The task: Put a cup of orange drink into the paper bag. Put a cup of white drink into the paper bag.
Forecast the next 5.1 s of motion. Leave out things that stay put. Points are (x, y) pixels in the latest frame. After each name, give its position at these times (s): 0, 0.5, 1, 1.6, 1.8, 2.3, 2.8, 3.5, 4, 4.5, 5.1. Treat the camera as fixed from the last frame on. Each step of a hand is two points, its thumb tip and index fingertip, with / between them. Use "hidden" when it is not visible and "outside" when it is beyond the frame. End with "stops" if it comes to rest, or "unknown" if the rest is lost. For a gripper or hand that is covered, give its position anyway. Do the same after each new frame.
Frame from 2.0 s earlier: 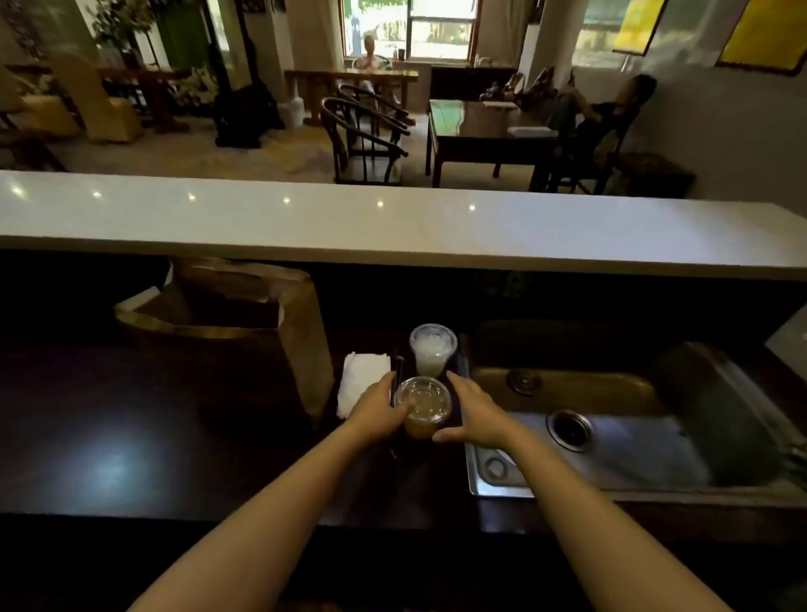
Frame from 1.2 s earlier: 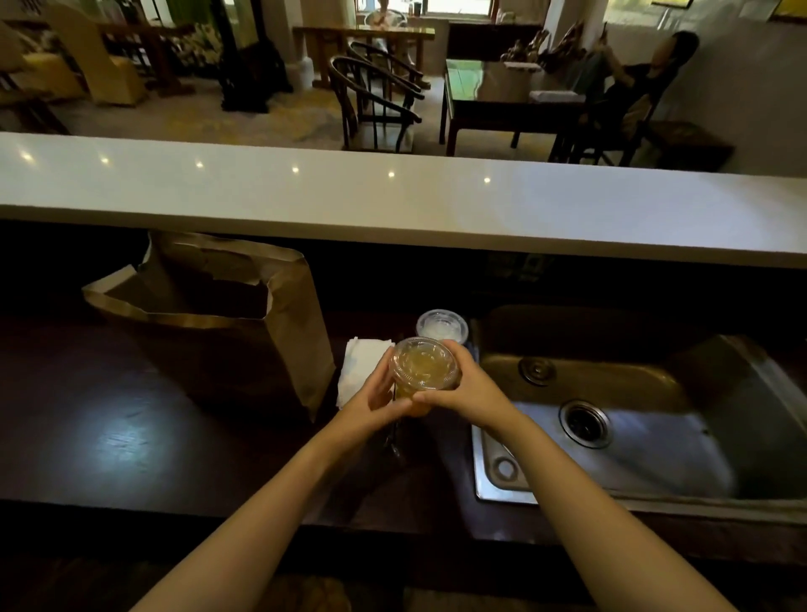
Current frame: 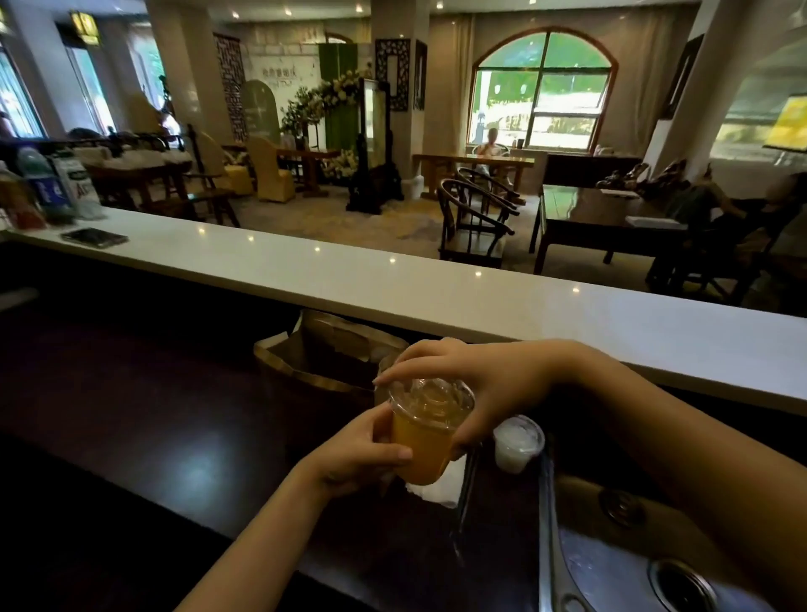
plastic cup of orange drink: (426, 429) (361, 323) (313, 341) (306, 422) (309, 435) (302, 441) (314, 412) (314, 412) (314, 412) (314, 412) hidden
plastic cup of white drink: (517, 444) (517, 444) (517, 444) (517, 444) (517, 444) (517, 444) (517, 444) (517, 444) (517, 444) (514, 437) (522, 342)
left hand: (424, 460)/(432, 406) (292, 326)/(308, 310) (284, 375)/(299, 320) (272, 385)/(301, 320) (272, 385)/(297, 317) (279, 387)/(297, 318) (275, 387)/(291, 314) (320, 343)/(323, 306) (491, 439)/(484, 412) (506, 427)/(513, 420) (547, 368)/(508, 311)
right hand: (446, 445)/(371, 374) (370, 317)/(323, 277) (320, 354)/(275, 316) (325, 420)/(283, 407) (326, 431)/(288, 417) (315, 442)/(285, 418) (348, 429)/(305, 391) (382, 372)/(370, 328) (519, 474)/(548, 427) (503, 458)/(531, 424) (511, 337)/(530, 332)

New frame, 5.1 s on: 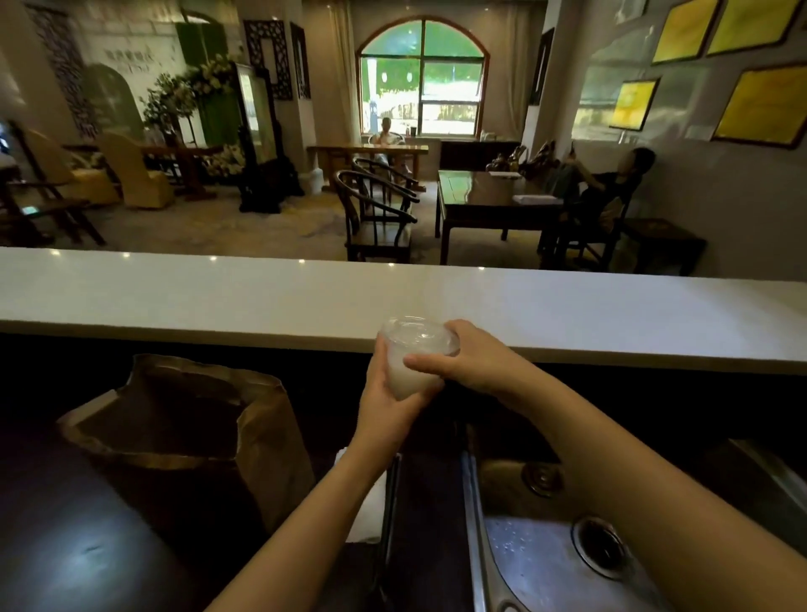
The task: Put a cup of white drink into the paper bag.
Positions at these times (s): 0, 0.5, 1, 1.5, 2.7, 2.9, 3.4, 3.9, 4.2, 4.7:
plastic cup of white drink: (416, 356) (272, 328) (131, 329) (155, 408) (237, 531) (230, 523) (242, 525) (240, 518) (248, 512) (248, 507)
left hand: (445, 381)/(398, 321) (284, 368)/(292, 293) (128, 357)/(163, 313) (144, 419)/(169, 379) (206, 455)/(227, 435) (211, 433)/(231, 403) (195, 448)/(225, 452) (203, 458)/(262, 396) (197, 467)/(263, 392) (198, 470)/(260, 392)
right hand: (401, 354)/(424, 341) (261, 326)/(188, 254) (129, 335)/(55, 274) (163, 421)/(113, 375) (244, 523)/(220, 493) (243, 513)/(216, 490) (243, 514)/(228, 486) (263, 520)/(226, 487) (261, 519)/(239, 479) (257, 517)/(255, 465)

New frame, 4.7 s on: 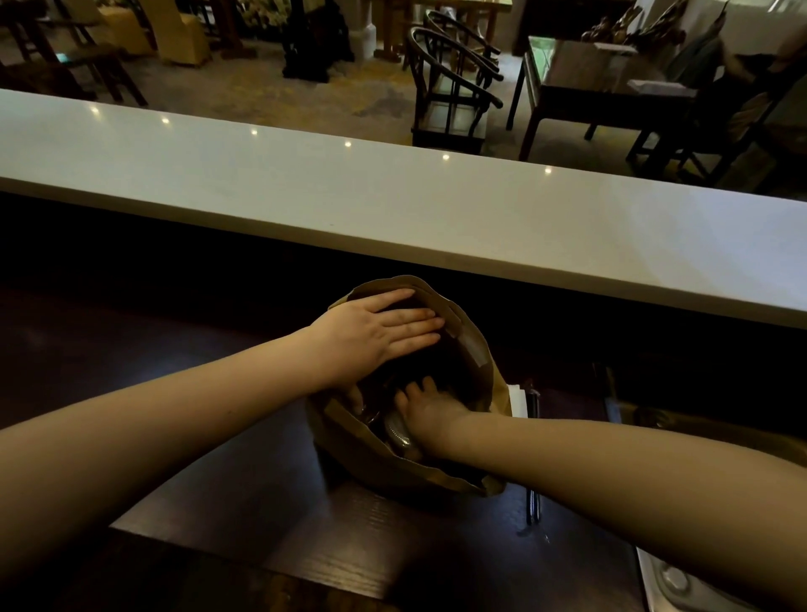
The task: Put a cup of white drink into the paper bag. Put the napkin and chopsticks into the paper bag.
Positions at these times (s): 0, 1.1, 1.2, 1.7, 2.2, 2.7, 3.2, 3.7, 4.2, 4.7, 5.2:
plastic cup of white drink: (402, 433) (428, 406) stops
white paper napkin: (517, 401) (517, 401) (517, 401) (517, 401) (517, 401) (590, 414) (689, 363) (530, 383) (448, 409) (451, 428) (455, 452)
wrapped black chopsticks: (533, 497) (533, 497) (533, 497) (533, 497) (533, 497) (622, 389) (661, 311) (401, 304) (393, 299) (403, 337) (402, 340)
left hand: (367, 399)/(441, 323) (366, 376)/(425, 299) (366, 397)/(423, 296) (632, 514)/(631, 484) (525, 446)/(518, 435) (575, 412)/(593, 402) (559, 332)/(593, 317) (378, 313)/(384, 307) (358, 320)/(370, 307) (371, 348)/(383, 313) (369, 351)/(382, 336)
right hand: (412, 443)/(399, 388) (477, 439)/(451, 328) (476, 442)/(452, 332) (582, 422)/(571, 393) (559, 422)/(544, 408) (577, 372)/(546, 386) (643, 314)/(621, 300) (502, 321)/(509, 349) (372, 399)/(370, 387) (370, 468)/(366, 426) (386, 458)/(354, 398)

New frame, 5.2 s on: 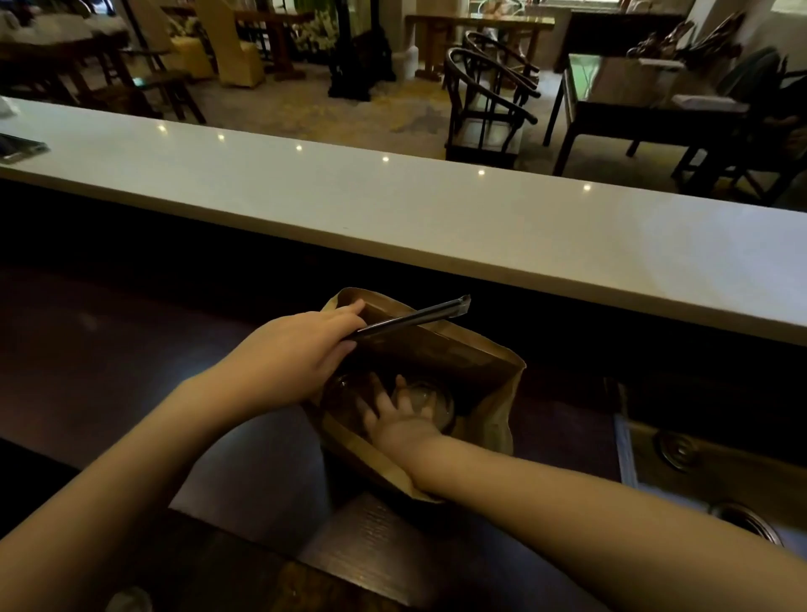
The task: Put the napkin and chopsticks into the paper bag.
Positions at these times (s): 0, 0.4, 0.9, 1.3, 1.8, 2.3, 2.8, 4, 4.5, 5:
white paper napkin: (433, 438) (430, 459) hidden hidden hidden hidden hidden hidden hidden hidden
wrapped black chopsticks: (385, 327) (412, 295) (508, 250) (494, 330) (496, 365) (405, 317) hidden hidden (414, 378) hidden
brown paper bag: (416, 404) (416, 404) (416, 404) (416, 404) (416, 404) (416, 404) (416, 404) (416, 404) (416, 404) (405, 390)
left hand: (360, 339)/(376, 327) (380, 318)/(405, 315) (449, 313)/(474, 307) (380, 311)/(417, 304) (354, 309)/(408, 271) (343, 318)/(394, 269) (334, 312)/(386, 270) (330, 369)/(386, 293) (320, 467)/(330, 336) (333, 362)/(339, 319)
right hand: (381, 450)/(355, 390) (425, 289)/(414, 274) (514, 175)/(500, 186) (460, 291)/(462, 297) (482, 357)/(479, 361) (404, 334)/(400, 324) (366, 380)/(362, 361) (363, 430)/(384, 352) (502, 467)/(508, 326) (473, 419)/(482, 387)

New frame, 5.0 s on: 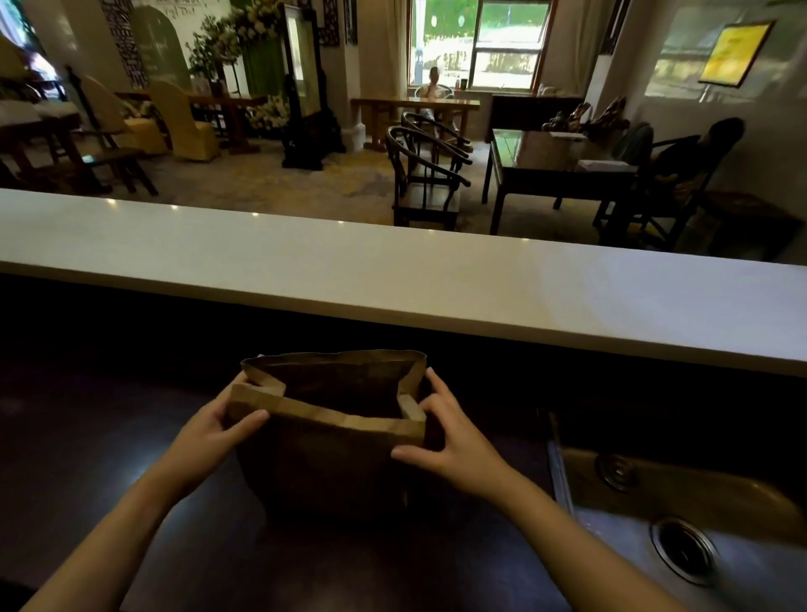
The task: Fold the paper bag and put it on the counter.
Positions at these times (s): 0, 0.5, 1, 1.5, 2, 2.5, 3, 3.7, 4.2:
brown paper bag: (332, 435) (354, 421) (424, 428) (439, 425) (441, 431) (431, 433) (432, 437) (433, 436) (438, 427)
left hand: (265, 416)/(269, 374) (283, 353)/(296, 351) (367, 352)/(375, 353) (372, 342)/(379, 348) (383, 351)/(392, 353) (378, 364)/(382, 344) (375, 384)/(371, 367) (367, 404)/(376, 401) (370, 359)/(385, 363)
right hand: (391, 455)/(401, 424) (422, 361)/(413, 374) (498, 359)/(489, 359) (501, 366)/(497, 365) (508, 446)/(525, 394) (497, 435)/(495, 420) (485, 480)/(499, 448) (497, 420)/(494, 415) (512, 377)/(498, 380)

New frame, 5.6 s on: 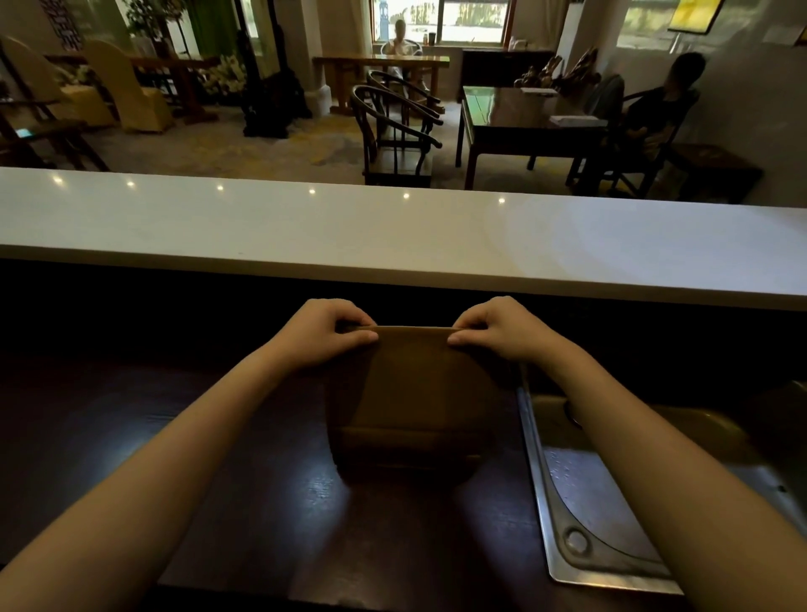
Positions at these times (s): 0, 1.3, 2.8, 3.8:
brown paper bag: (411, 401) (413, 379) (483, 154) (482, 155)
left hand: (375, 335)/(379, 330) (347, 295)/(361, 310) (443, 42)/(449, 61) (435, 31)/(434, 46)
right hand: (448, 336)/(444, 339) (477, 288)/(466, 308) (571, 47)/(559, 71) (584, 19)/(566, 60)

